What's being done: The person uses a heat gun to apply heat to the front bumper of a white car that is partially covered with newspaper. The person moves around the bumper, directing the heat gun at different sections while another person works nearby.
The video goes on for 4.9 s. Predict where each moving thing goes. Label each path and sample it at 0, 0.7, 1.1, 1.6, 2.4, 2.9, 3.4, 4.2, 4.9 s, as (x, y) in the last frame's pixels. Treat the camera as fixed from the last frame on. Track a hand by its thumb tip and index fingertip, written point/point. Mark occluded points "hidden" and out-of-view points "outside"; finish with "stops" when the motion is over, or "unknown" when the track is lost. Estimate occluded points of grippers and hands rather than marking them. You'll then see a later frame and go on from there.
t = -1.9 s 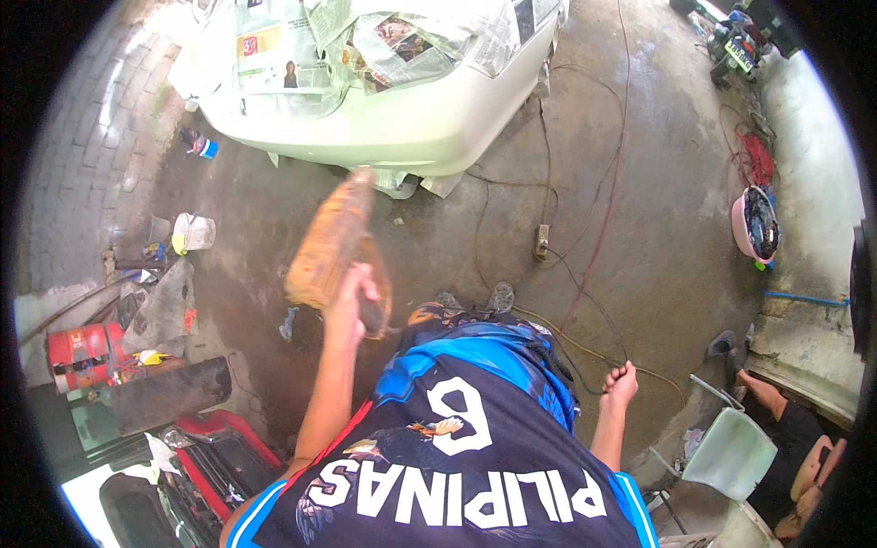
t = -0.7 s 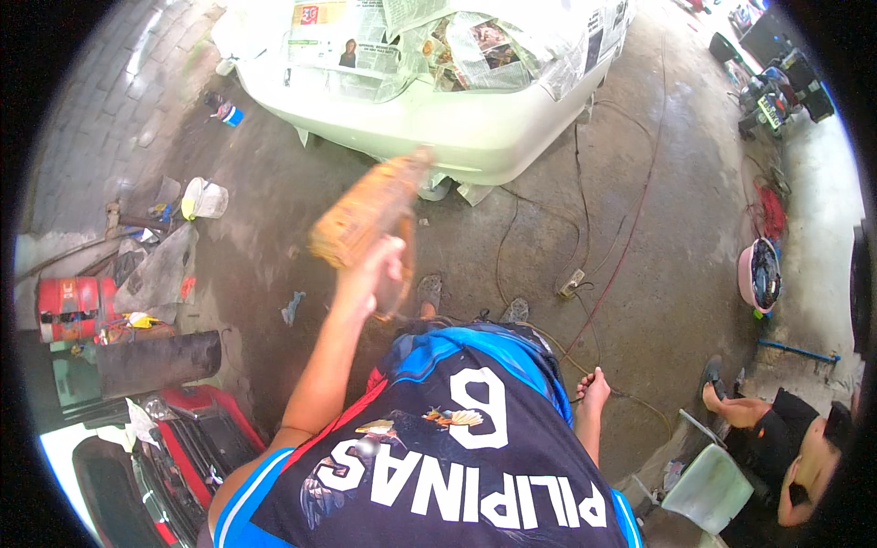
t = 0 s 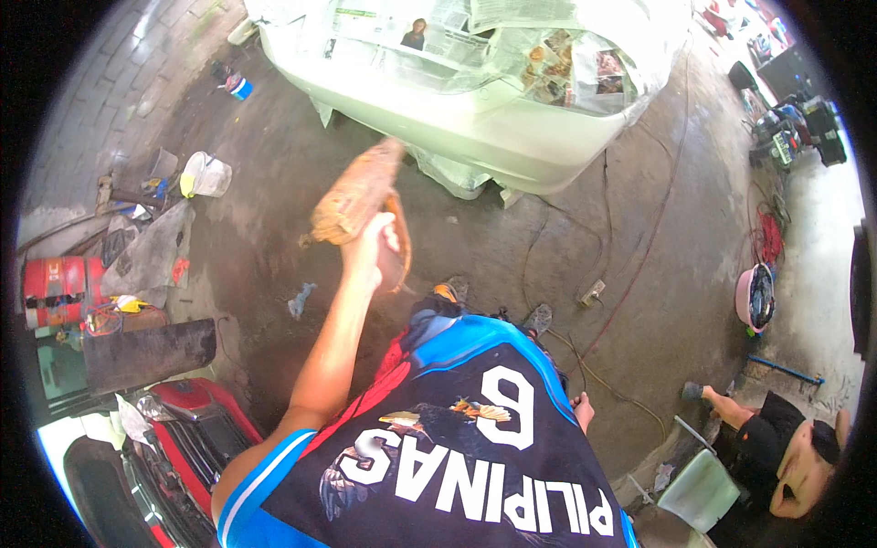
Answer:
orange heat gun: (360, 199) (366, 181) (448, 226) (482, 247) (553, 271) (399, 242) (409, 241) (462, 278) (480, 278)
black power cord: (582, 384) (579, 384) (590, 377) (594, 384) (620, 387) (609, 379) (582, 380) (554, 371) (541, 384)
left hand: (393, 216)/(388, 220) (394, 194)/(388, 197) (459, 254)/(453, 255) (494, 270)/(488, 275) (557, 291)/(548, 287) (424, 257)/(422, 263) (415, 265)/(411, 271) (464, 295)/(459, 303) (490, 294)/(483, 291)
right hand: (587, 391)/(577, 399) (584, 388)/(573, 397) (595, 379)/(587, 388) (597, 385)/(588, 395) (625, 385)/(619, 396) (614, 378)/(609, 389) (591, 381)/(583, 393) (553, 378)/(555, 394) (528, 398)/(537, 399)

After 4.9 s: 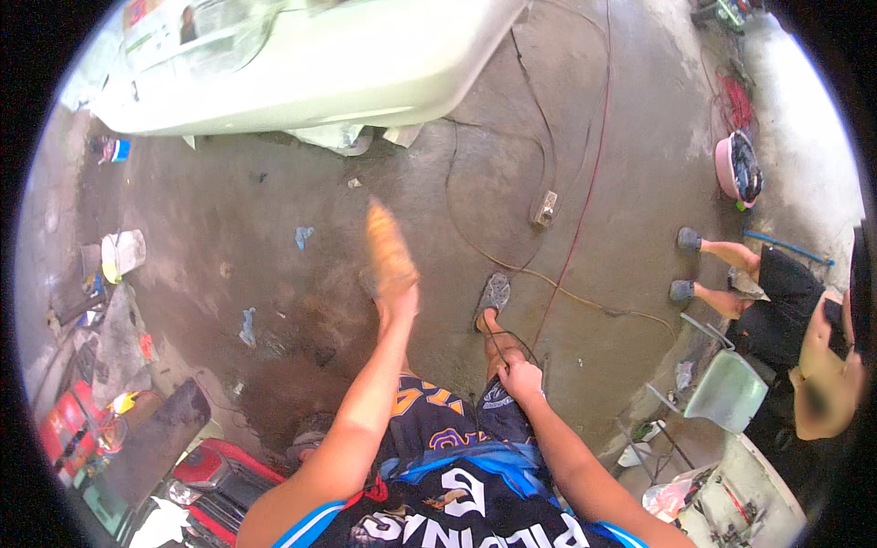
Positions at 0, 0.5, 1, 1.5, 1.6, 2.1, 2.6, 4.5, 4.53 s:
orange heat gun: (391, 252) (500, 172) (374, 240) (281, 264) (238, 278) (369, 279) (188, 304) (177, 288) (168, 288)
black power cord: (510, 348) (515, 358) (507, 351) (540, 350) (546, 356) (562, 376) (527, 423) (550, 408) (549, 412)
left hand: (410, 268)/(402, 265) (515, 195)/(501, 186) (401, 254)/(398, 259) (308, 268)/(313, 274) (263, 273)/(269, 280) (376, 303)/(367, 304) (206, 297)/(209, 303) (205, 289)/(205, 293) (191, 283)/(192, 287)
right hand: (498, 371)/(511, 366) (513, 366)/(522, 369) (507, 361)/(516, 361) (546, 352)/(550, 371) (552, 354)/(553, 375) (574, 375)/(564, 395) (547, 415)/(537, 436) (582, 394)/(563, 416) (575, 399)/(557, 422)

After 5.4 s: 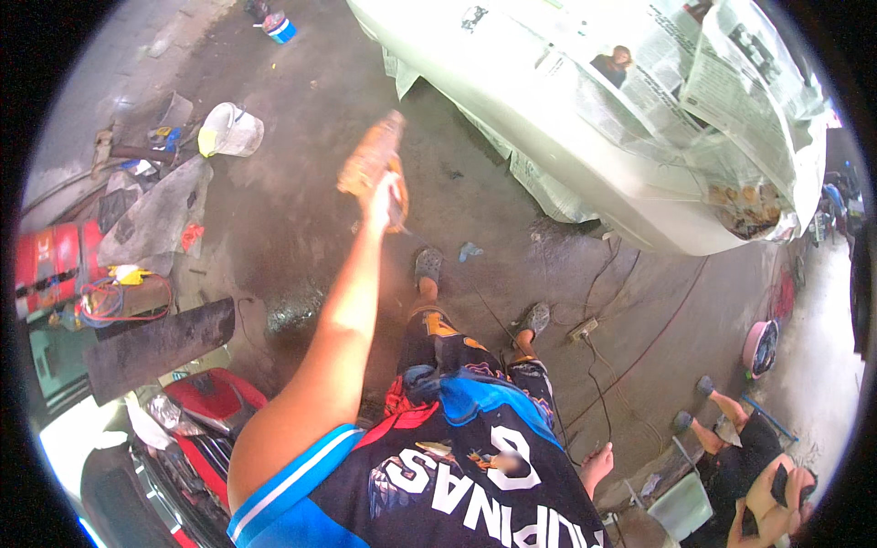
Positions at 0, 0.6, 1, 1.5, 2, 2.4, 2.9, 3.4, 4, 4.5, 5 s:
orange heat gun: (374, 159) (498, 261) (416, 178) (342, 124) (492, 205) (306, 71) (502, 181) (606, 243) (403, 124) (297, 0) (356, 97)
black power cord: (606, 436) (543, 408) (541, 418) (524, 408) (518, 421) (519, 402) (534, 401) (544, 416) (546, 408) (507, 388) (488, 393)
left hand: (394, 177)/(392, 181) (490, 276)/(487, 262) (416, 205)/(412, 201) (358, 149)/(352, 152) (482, 236)/(472, 240) (330, 93)/(324, 95) (510, 213)/(505, 212) (601, 281)/(595, 272) (421, 152)/(416, 141) (323, 12)/(316, 9) (359, 125)/(358, 123)
right hand: (609, 442)/(597, 451) (533, 419)/(537, 405) (525, 425)/(533, 417) (520, 414)/(531, 407) (508, 424)/(520, 419) (512, 407)/(523, 402) (521, 410)/(532, 402) (534, 427)/(541, 419) (544, 422)/(549, 411) (516, 396)/(524, 388) (495, 394)/(512, 390)

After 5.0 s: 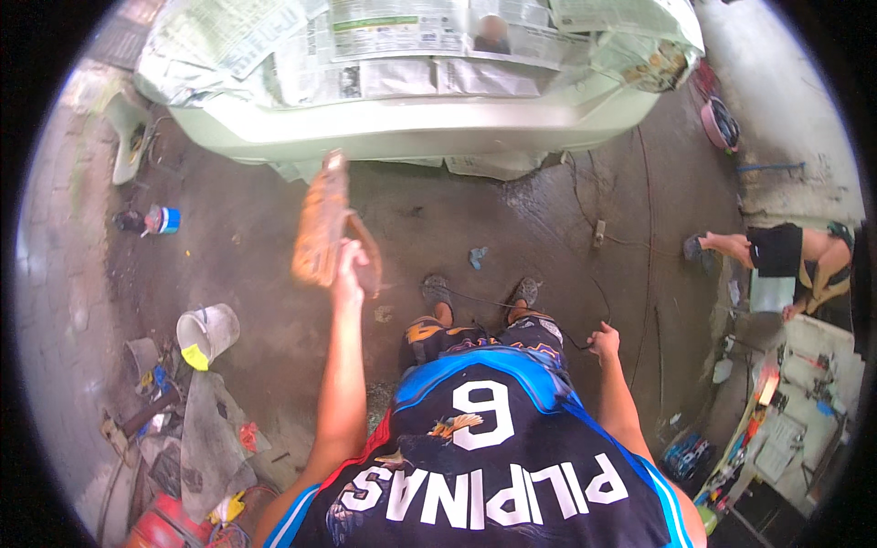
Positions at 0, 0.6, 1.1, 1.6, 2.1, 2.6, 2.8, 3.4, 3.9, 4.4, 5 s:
orange heat gun: (323, 225) (385, 254) (607, 208) (462, 247) (514, 221) (412, 243) (387, 243) (368, 247) (258, 242) (372, 276) (343, 270)
black power cord: (589, 340) (590, 335) (600, 331) (587, 301) (580, 287) (564, 284) (562, 283) (585, 280) (602, 309) (571, 325) (544, 304)
left hand: (349, 244)/(345, 244) (407, 266)/(406, 268) (615, 226)/(604, 219) (487, 246)/(484, 247) (527, 233)/(529, 242) (422, 256)/(414, 252) (398, 254)/(388, 246) (377, 256)/(358, 247) (277, 241)/(279, 247) (382, 300)/(381, 305) (353, 295)/(348, 298)
right hand: (595, 336)/(601, 323) (586, 342)/(589, 330) (597, 345)/(601, 334) (577, 329)/(593, 300) (574, 322)/(582, 291) (557, 315)/(572, 283) (551, 310)/(572, 283) (577, 304)/(586, 295) (605, 324)/(616, 315) (575, 326)/(576, 323) (548, 316)/(555, 321)

